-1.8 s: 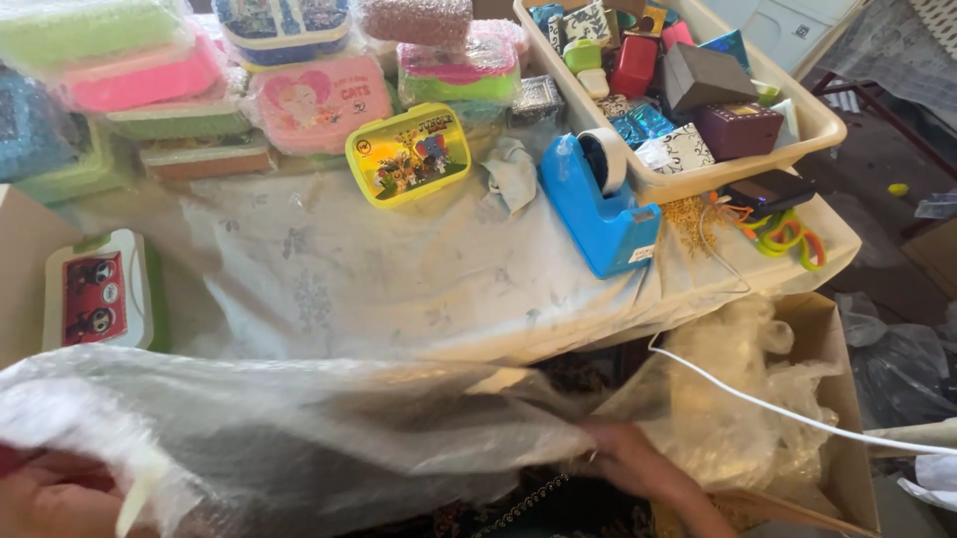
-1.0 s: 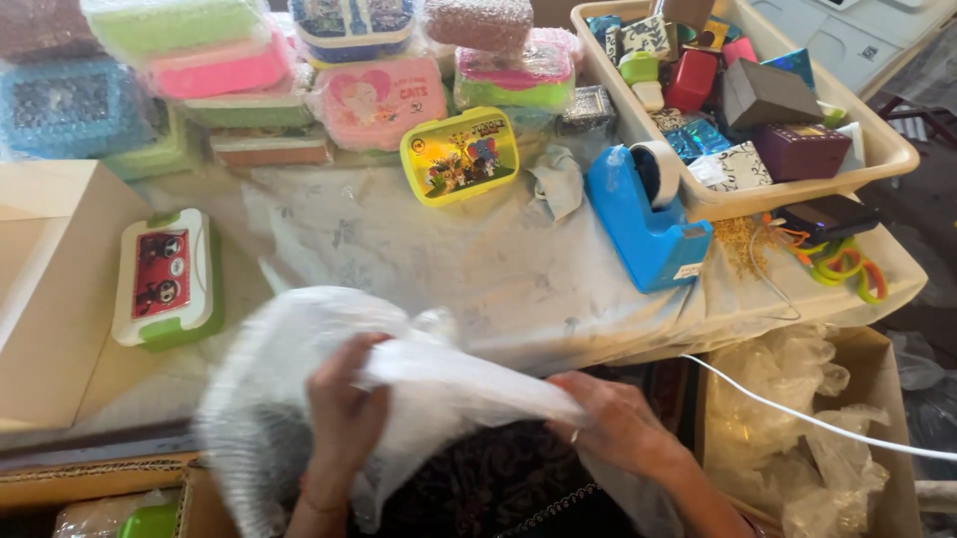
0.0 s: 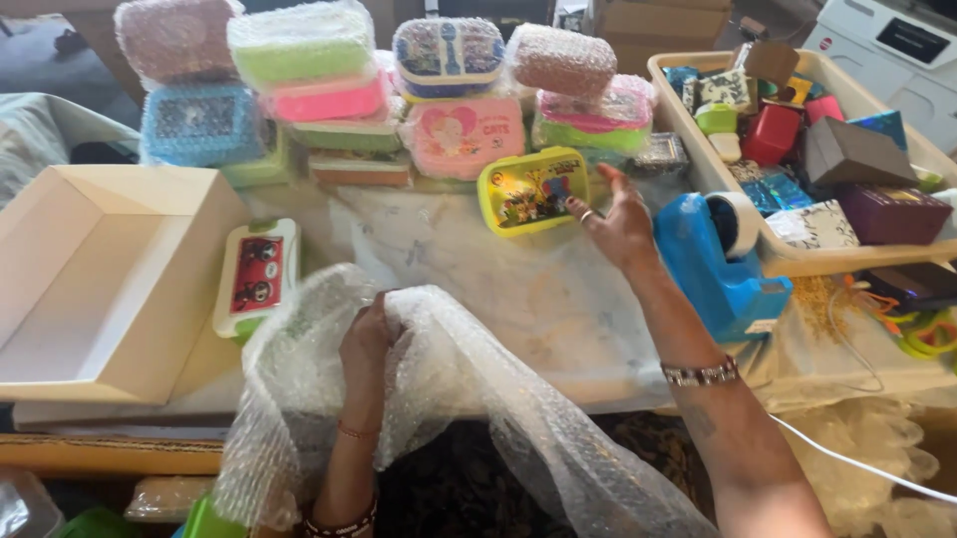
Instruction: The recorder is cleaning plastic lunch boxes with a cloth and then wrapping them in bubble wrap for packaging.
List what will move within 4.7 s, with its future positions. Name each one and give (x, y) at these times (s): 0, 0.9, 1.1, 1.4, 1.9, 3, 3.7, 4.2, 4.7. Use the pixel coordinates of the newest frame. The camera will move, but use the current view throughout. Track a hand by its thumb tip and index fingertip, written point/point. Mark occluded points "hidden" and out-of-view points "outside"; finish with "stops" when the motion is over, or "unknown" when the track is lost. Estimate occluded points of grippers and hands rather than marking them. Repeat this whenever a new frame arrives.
yellow cartoon lunch box: (534, 191) (476, 187) (378, 168) (266, 262) stops
clear bubble wrap sheet: (426, 366) (434, 367) (440, 365) (436, 363) (447, 373) (498, 373) (588, 347) (537, 343) (527, 346)
left hand: (408, 327)/(387, 293) (437, 332)/(435, 301) (438, 333)/(437, 302) (436, 334)/(436, 301) (445, 331)/(439, 304) (547, 402)/(558, 371) (482, 331)/(460, 269) (478, 319)/(445, 259) (458, 298)/(455, 248)
right hand: (571, 207)/(603, 167) (520, 168)/(533, 168) (438, 146)/(448, 147) (390, 229)/(390, 215) (604, 376)/(600, 354) (617, 448)/(631, 415) (728, 328)/(787, 304) (619, 306)/(614, 291) (585, 324)/(595, 274)

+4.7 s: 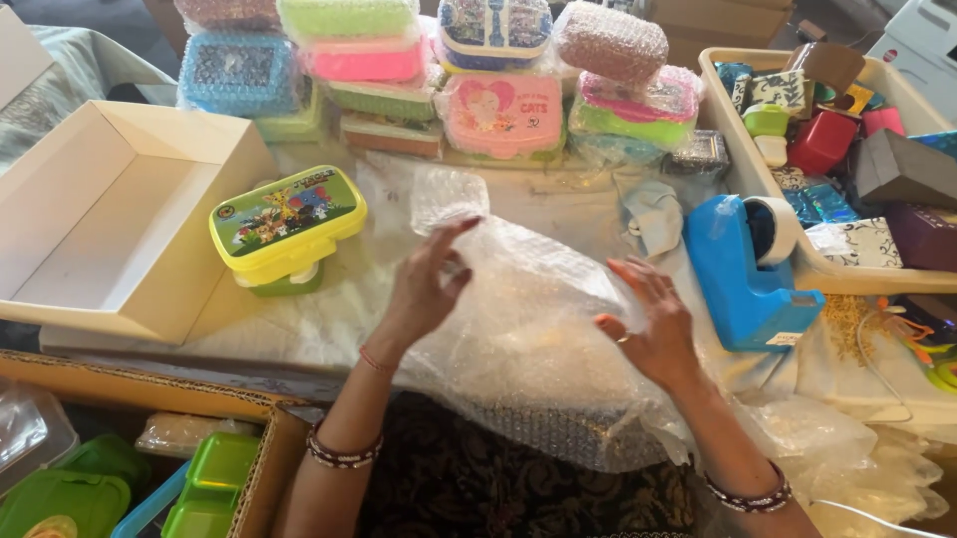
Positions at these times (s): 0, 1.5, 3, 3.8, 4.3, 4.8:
clear bubble wrap sheet: (538, 329) (532, 301) (516, 299) (523, 302) (538, 306) (543, 307)
left hand: (474, 274)/(476, 223) (583, 329)/(577, 272) (348, 298)/(335, 297) (218, 354)/(256, 324) (535, 197)/(535, 184) (488, 181)/(488, 183)
right hand: (600, 313)/(615, 264) (642, 208)/(649, 224) (644, 207)/(653, 221) (645, 208)/(654, 218) (646, 216)/(656, 224) (651, 216)/(657, 228)

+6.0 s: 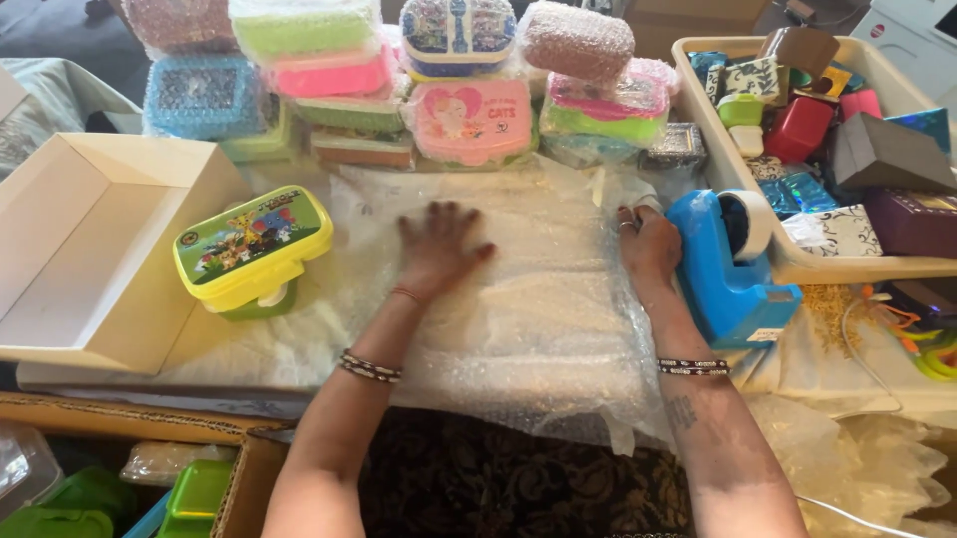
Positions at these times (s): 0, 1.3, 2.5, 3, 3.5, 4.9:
left hand: (494, 255)/(478, 215) (424, 173)/(425, 153) (519, 209)/(517, 205) (528, 203)/(519, 201) (528, 206)/(520, 209) (513, 214)/(495, 204)
right hand: (621, 211)/(630, 223) (618, 294)/(612, 254) (580, 224)/(583, 195) (536, 214)/(540, 198) (540, 223)/(538, 211) (539, 217)/(537, 218)

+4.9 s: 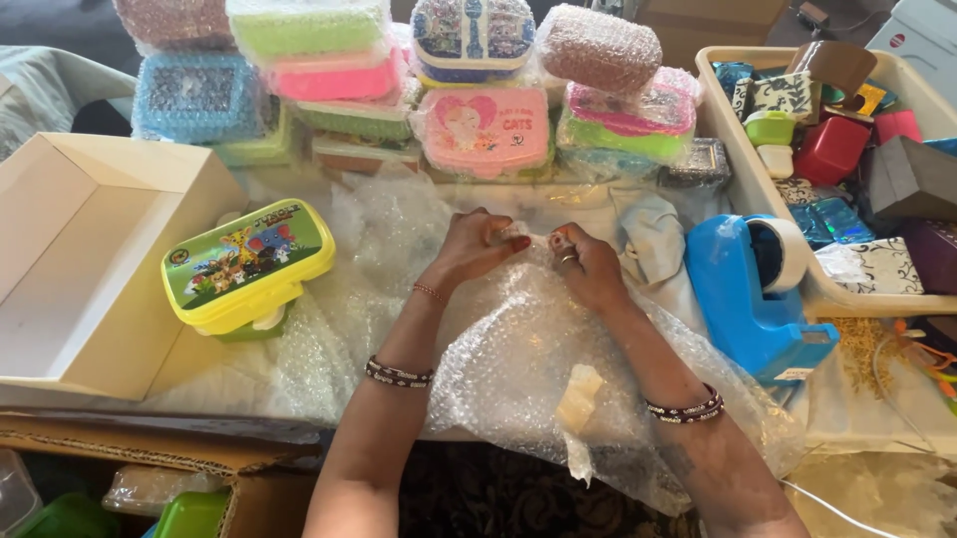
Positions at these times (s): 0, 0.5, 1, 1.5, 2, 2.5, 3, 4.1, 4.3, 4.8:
clear bubble wrap sheet: (516, 329) (511, 331) (505, 333) (501, 330) (503, 330) (507, 332) (490, 325) (523, 317) (520, 319) (510, 324)
left hand: (530, 241)/(510, 228) (545, 238)/(531, 232) (528, 221)/(513, 215) (524, 206)/(506, 195) (522, 241)/(517, 238) (539, 237)/(521, 233) (475, 198)/(459, 192) (517, 233)/(518, 216) (527, 241)/(519, 234) (527, 223)/(513, 212)
right hand: (557, 245)/(553, 244) (546, 261)/(542, 251) (532, 283)/(529, 279) (520, 277)/(524, 254) (541, 259)/(539, 255) (534, 270)/(533, 261) (506, 299)/(508, 281) (548, 260)/(550, 254) (548, 256)/(551, 258) (536, 274)/(534, 262)

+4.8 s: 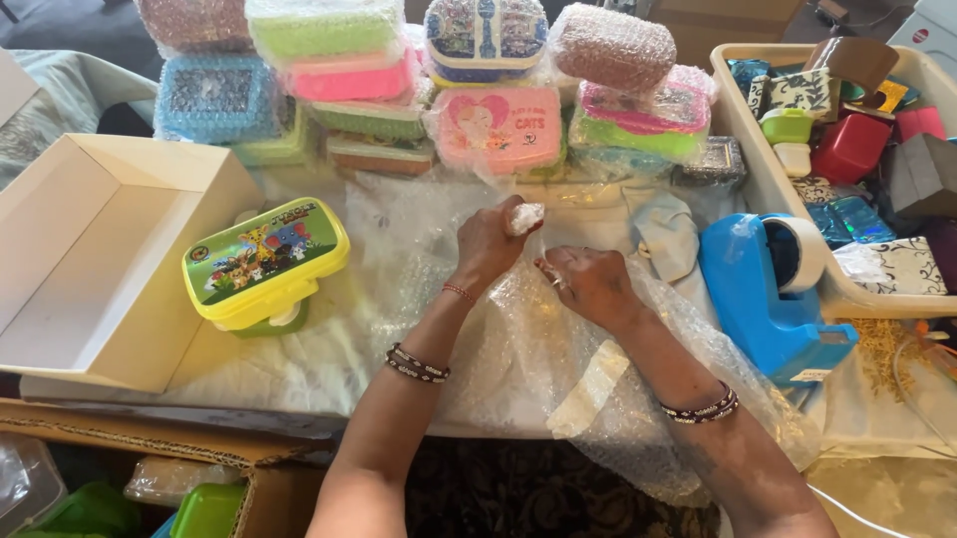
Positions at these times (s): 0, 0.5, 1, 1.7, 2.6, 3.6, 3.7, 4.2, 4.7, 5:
clear bubble wrap sheet: (523, 321) (506, 313) (535, 316) (535, 317) (522, 299) (520, 309) (522, 309) (538, 291) (529, 277) (516, 272)
left hand: (542, 221)/(527, 210) (483, 192)/(469, 177) (556, 283)/(559, 252) (560, 255)/(543, 255) (481, 211)/(462, 205) (570, 268)/(566, 181) (572, 271)/(562, 174) (534, 230)/(483, 159) (530, 342)/(499, 273) (522, 342)/(504, 293)
right hand: (550, 272)/(548, 260) (535, 294)/(544, 271) (609, 224)/(600, 231) (596, 228)/(593, 237) (569, 252)/(572, 249) (563, 261)/(571, 242) (574, 245)/(579, 240) (606, 223)/(605, 227) (623, 215)/(620, 227) (611, 213)/(595, 231)

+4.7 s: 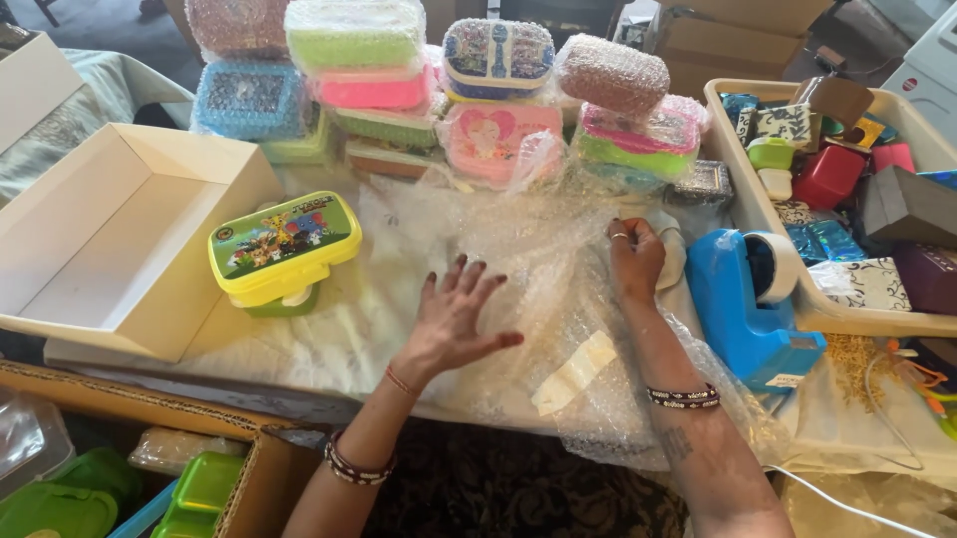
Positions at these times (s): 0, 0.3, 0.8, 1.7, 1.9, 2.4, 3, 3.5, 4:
clear bubble wrap sheet: (523, 276) (511, 271) (453, 240) (418, 273) (424, 278) (425, 280) (481, 328) (575, 281) (526, 261)
bubble wrap piece with beige tape: hidden hidden (644, 428) (678, 522) outside outside outside outside hidden
left hand: (520, 334)/(495, 270) (513, 335)/(499, 290) (472, 293)/(465, 283) (476, 302)/(466, 305) (479, 306)/(472, 308) (484, 313)/(481, 301) (558, 410)/(564, 367) (495, 262)/(473, 199) (421, 203)/(421, 216)
right hand: (614, 223)/(611, 234) (602, 220)/(588, 238) (561, 357)/(563, 294) (704, 512)/(681, 495) (757, 532)/(751, 527) outside/(769, 518) (586, 371)/(595, 331) (622, 234)/(624, 232) (634, 229)/(631, 237)

